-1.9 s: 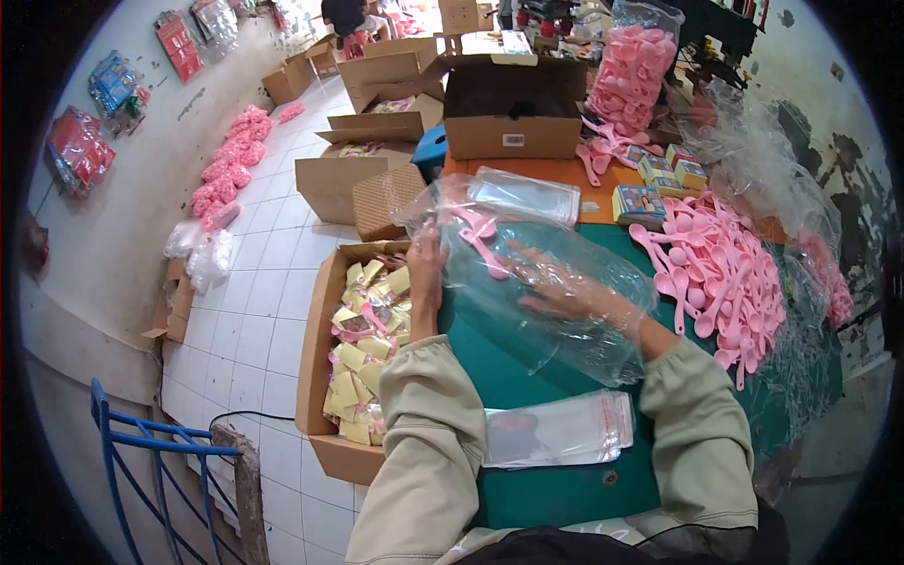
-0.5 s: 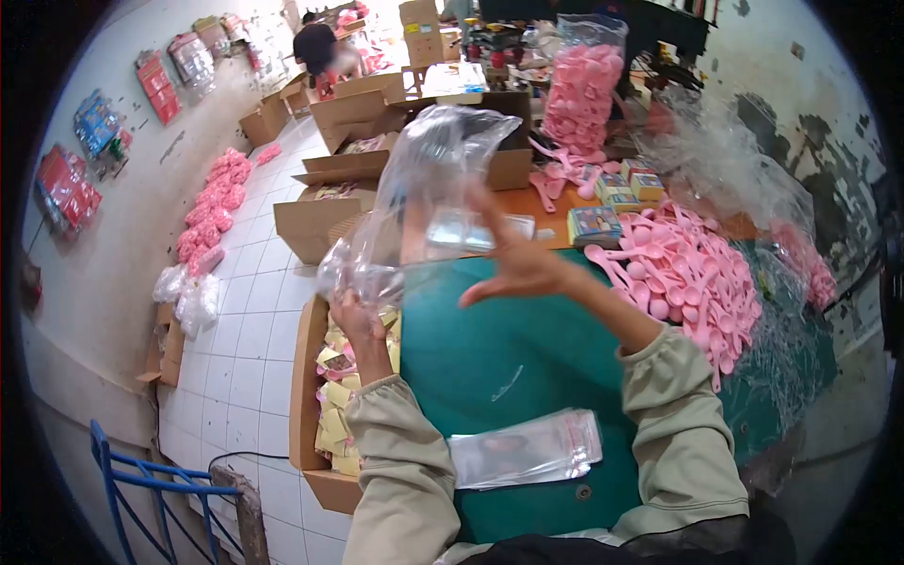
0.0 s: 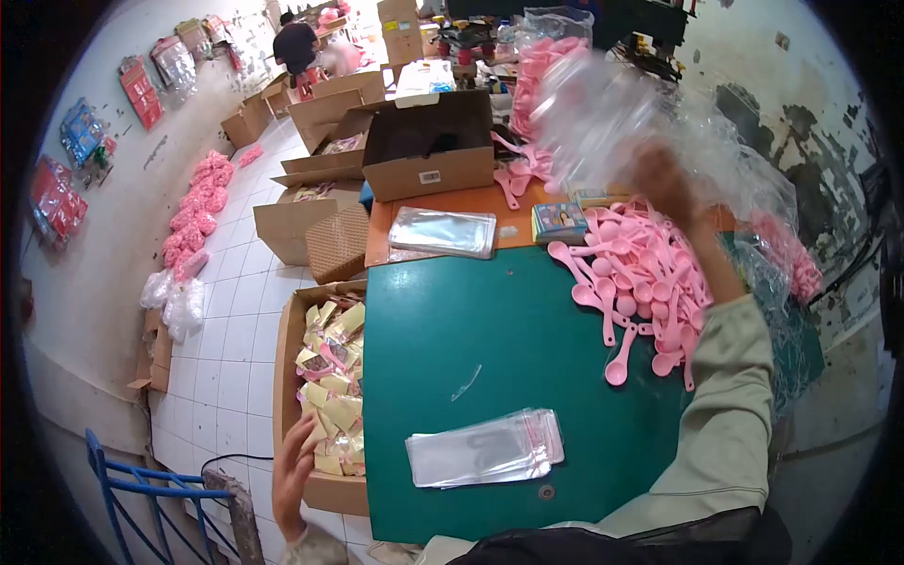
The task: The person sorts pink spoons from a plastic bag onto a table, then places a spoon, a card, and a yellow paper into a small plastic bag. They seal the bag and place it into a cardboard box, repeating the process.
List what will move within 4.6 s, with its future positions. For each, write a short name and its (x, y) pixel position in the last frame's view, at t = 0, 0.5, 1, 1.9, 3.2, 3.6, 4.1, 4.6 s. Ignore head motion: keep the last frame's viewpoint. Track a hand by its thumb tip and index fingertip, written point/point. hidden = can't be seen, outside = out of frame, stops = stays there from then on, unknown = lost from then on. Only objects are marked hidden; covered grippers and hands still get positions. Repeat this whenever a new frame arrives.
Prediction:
large clear plastic bag: (605, 124) (672, 140) hidden hidden hidden hidden hidden hidden
pink plastic spoon: hidden hidden hidden hidden (517, 355) (465, 340) (441, 365) (416, 366)
small clear plastic bag: hidden hidden hidden (477, 449) (444, 396) (442, 373) (439, 355) (429, 352)
left hand: (315, 455)/(315, 422) (385, 497)/(359, 467) (389, 495)/(363, 467) (485, 443)/(483, 419) (454, 384)/(446, 359) (444, 354)/(441, 325) (434, 330)/(453, 338) (405, 333)/(424, 335)
right hand: (632, 179)/(620, 160) (650, 226)/(640, 196) (481, 377)/(472, 368) (569, 264)/(570, 242) (537, 339)/(530, 319) (491, 312)/(484, 299) (463, 346)/(468, 324) (572, 212)/(587, 203)

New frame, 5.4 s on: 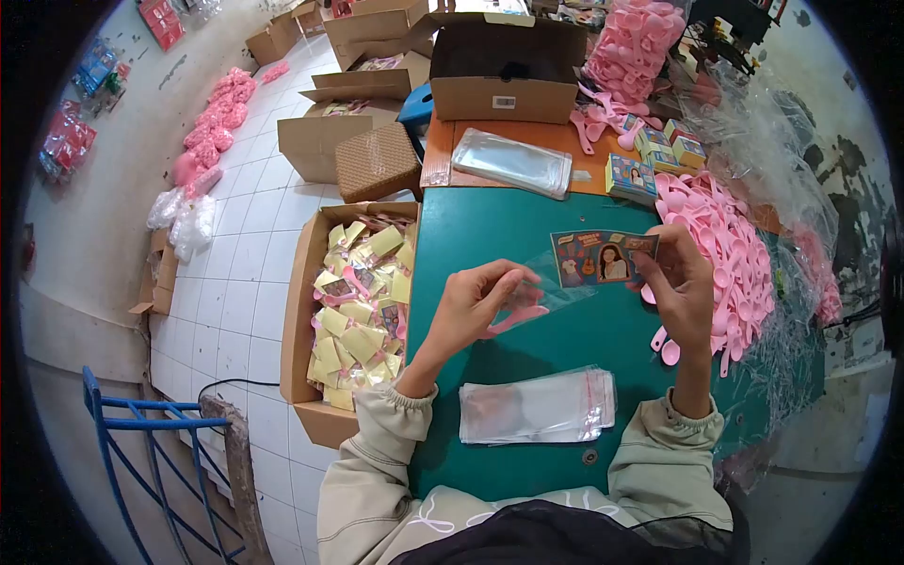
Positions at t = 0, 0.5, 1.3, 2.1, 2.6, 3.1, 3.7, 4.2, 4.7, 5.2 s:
pink plastic spoon: (517, 318) (537, 338) (547, 318) hidden hidden (531, 305) (544, 302) (539, 310) (538, 310) hidden
small clear plastic bag: (537, 297) (553, 322) (557, 299) (523, 268) (523, 275) (521, 288) (527, 290) (519, 278) (518, 280) (373, 242)
picture card with yellow back: (605, 258) (571, 315) (544, 293) (523, 247) (522, 263) (520, 267) (523, 269) (518, 273) (517, 273) (373, 237)
left hand: (520, 273)/(533, 283) (553, 310)/(554, 301) (515, 316)/(505, 262) (504, 320)/(495, 280) (509, 319)/(501, 276) (502, 313)/(515, 302) (514, 325)/(517, 310) (511, 320)/(504, 316) (511, 320)/(507, 300) (376, 277)/(364, 253)
right hand: (635, 256)/(641, 242) (590, 321)/(588, 302) (576, 291)/(589, 294) (525, 331)/(525, 315) (523, 348)/(529, 337) (734, 243)/(735, 228) (555, 317)/(559, 307) (548, 302)/(556, 298) (543, 303)/(545, 287) (666, 299)/(664, 286)

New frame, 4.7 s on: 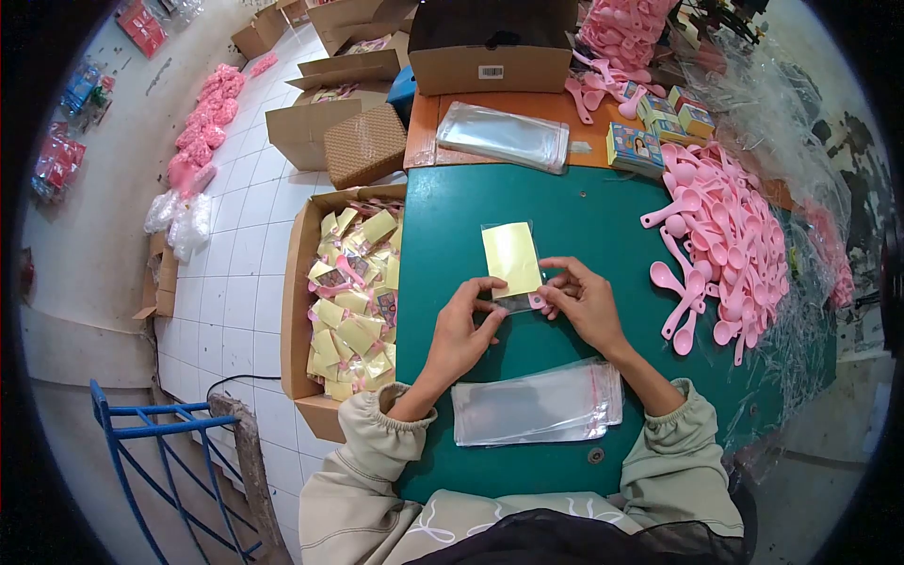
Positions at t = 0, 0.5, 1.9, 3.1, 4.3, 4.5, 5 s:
small clear plastic bag: (513, 266) (354, 232) hidden hidden hidden hidden hidden
picture card with yellow back: (511, 258) (354, 226) hidden hidden hidden hidden hidden
pink plastic spoon: (672, 284) (666, 273) (615, 279) (511, 340) (503, 341) (511, 351) (523, 334)
small clear plastic bag: hidden hidden (533, 348) (515, 323) (519, 306) (529, 319) (540, 316)
picture card with yellow back: hidden hidden hidden hidden (583, 284) (554, 310) (538, 310)
left hand: (506, 311)/(501, 289) (360, 269)/(346, 244) (549, 332)/(552, 321) (519, 281)/(542, 289) (505, 288)/(525, 286) (521, 302)/(537, 287) (506, 332)/(506, 281)
right hand: (541, 291)/(543, 273) (678, 281)/(675, 268) (644, 252)/(656, 236) (590, 319)/(562, 298) (622, 274)/(622, 256) (590, 314)/(588, 298) (578, 310)/(589, 306)

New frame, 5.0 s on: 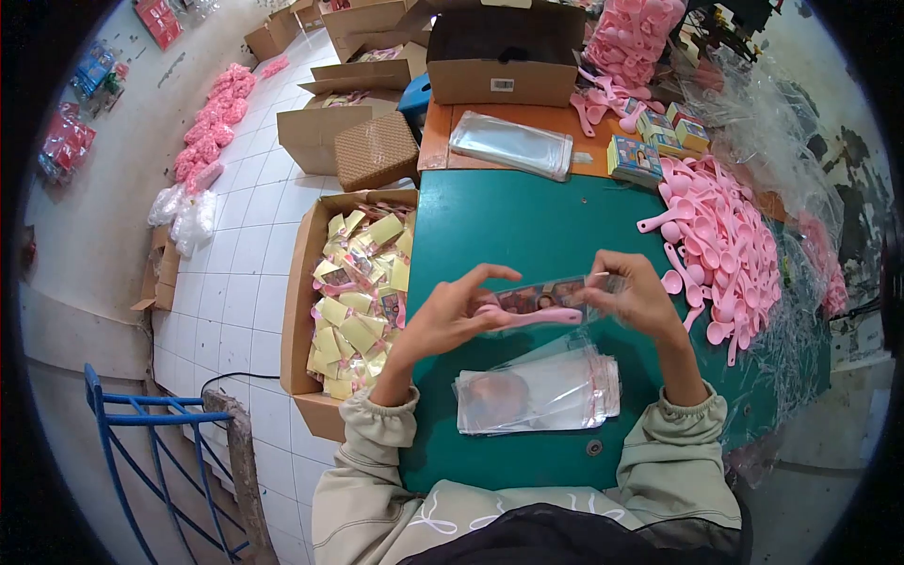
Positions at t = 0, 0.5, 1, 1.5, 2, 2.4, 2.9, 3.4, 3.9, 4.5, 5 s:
pink plastic spoon: (530, 316) (545, 310) (549, 278) (542, 285) (536, 292) stops
small clear plastic bag: (544, 304) (552, 300) (525, 269) (522, 269) (520, 276) (521, 279) (519, 275) (522, 282) (523, 273) (520, 264) (517, 266)
picture card with yellow back: (542, 298) (541, 291) (523, 246) (520, 253) (518, 255) (519, 258) (518, 260) (519, 257) (521, 253) (518, 259) (516, 260)
left hand: (513, 317)/(514, 271) (507, 310)/(504, 255) (504, 304)/(495, 269) (503, 320)/(495, 277) (508, 311)/(494, 271) (510, 317)/(503, 281) (505, 317)/(500, 276) (505, 316)/(513, 296) (503, 304)/(515, 298) (514, 311)/(508, 307) (510, 304)/(504, 290)
right hand: (580, 299)/(590, 296) (576, 292)/(577, 282) (553, 305)/(544, 267) (528, 342)/(532, 326) (559, 361)/(566, 348) (559, 337)/(558, 323) (518, 343)/(518, 332) (733, 238)/(729, 233) (546, 316)/(551, 284) (550, 289)/(554, 290) (548, 286)/(549, 273)

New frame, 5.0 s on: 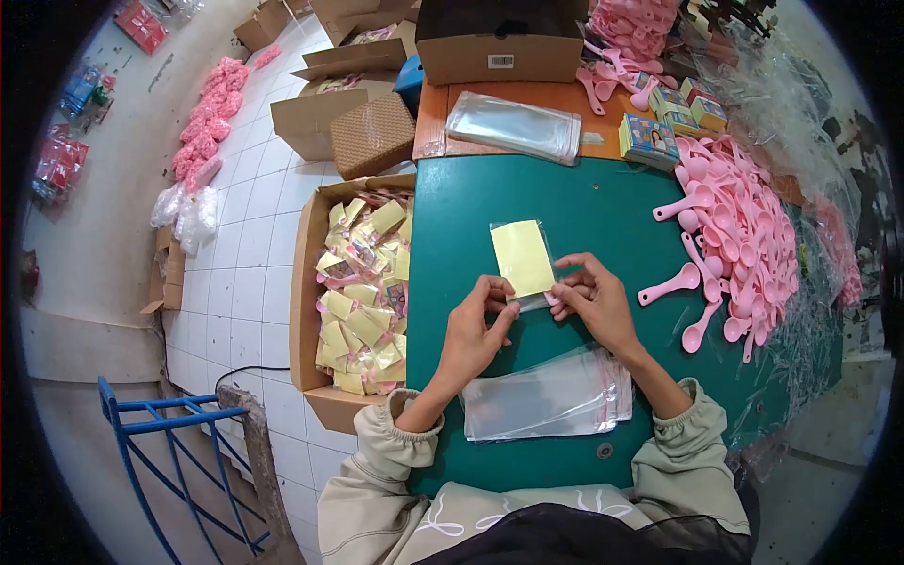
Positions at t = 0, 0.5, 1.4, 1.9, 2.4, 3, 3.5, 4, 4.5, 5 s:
small clear plastic bag: (524, 264) (334, 290) hidden hidden hidden hidden hidden hidden hidden hidden
picture card with yellow back: (523, 258) (332, 286) hidden hidden hidden hidden hidden hidden hidden hidden
pink plastic spoon: (671, 284) (654, 288) (602, 338) (603, 286) (569, 316) (502, 339) (507, 339) (527, 364) (554, 353) (545, 323)
small clear plastic bag: hidden hidden (542, 379) (536, 344) (547, 324) (521, 313) (521, 317) (554, 354) (568, 354) (555, 306)
picture card with yellow back: hidden hidden hidden hidden hidden hidden (605, 288) (584, 344) (580, 353) (552, 297)
left hand: (517, 306)/(510, 290) (333, 322)/(323, 304) (551, 348)/(545, 341) (539, 329)/(531, 305) (538, 312)/(551, 314) (499, 296)/(522, 289) (516, 302)/(531, 294) (545, 339)/(555, 323) (571, 354)/(566, 293) (510, 316)/(507, 267)
right hand: (557, 286)/(558, 271) (658, 291)/(640, 276) (630, 313)/(632, 299) (650, 264)/(654, 255) (617, 289)/(621, 278) (663, 131)/(676, 132) (643, 285)/(646, 266) (615, 338)/(624, 322) (591, 359)/(598, 345) (593, 307)/(605, 302)

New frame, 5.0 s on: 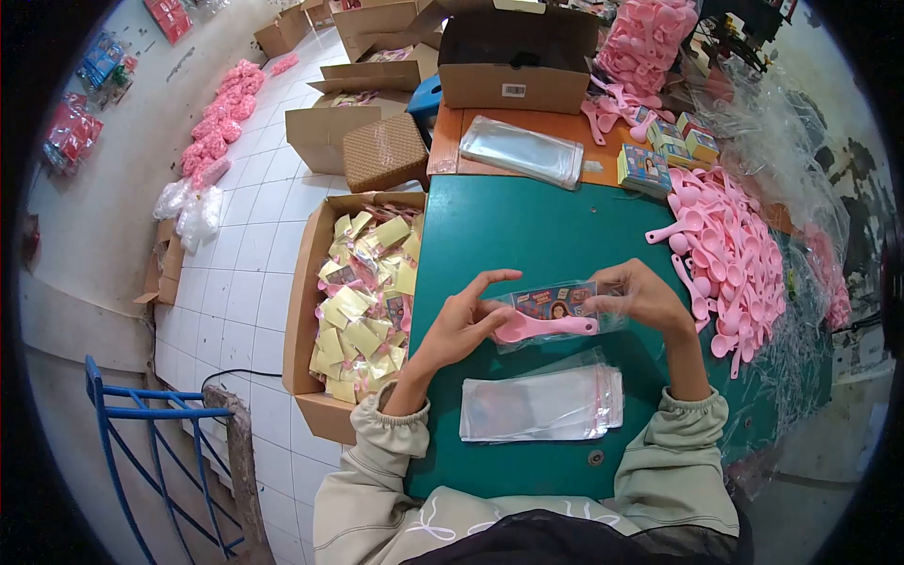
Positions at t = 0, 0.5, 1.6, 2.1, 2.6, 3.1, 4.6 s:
pink plastic spoon: (544, 326) (548, 294) (536, 296) (538, 300) (539, 303) stops
small clear plastic bag: (554, 311) (530, 275) (522, 276) (521, 275) (522, 281) (527, 291) (524, 274)
picture card with yellow back: (551, 302) (528, 257) (521, 257) (520, 260) (521, 266) stops
left hand: (512, 318)/(511, 274) (502, 302)/(495, 273) (501, 316)/(488, 270) (504, 317)/(490, 270) (509, 324)/(492, 275) (513, 325)/(523, 317) (513, 312)/(504, 297)
right hand: (589, 311)/(600, 308) (560, 315)/(553, 280) (554, 329)/(550, 329) (521, 348)/(524, 331) (525, 361)/(526, 350) (745, 235)/(745, 224) (553, 295)/(561, 289)

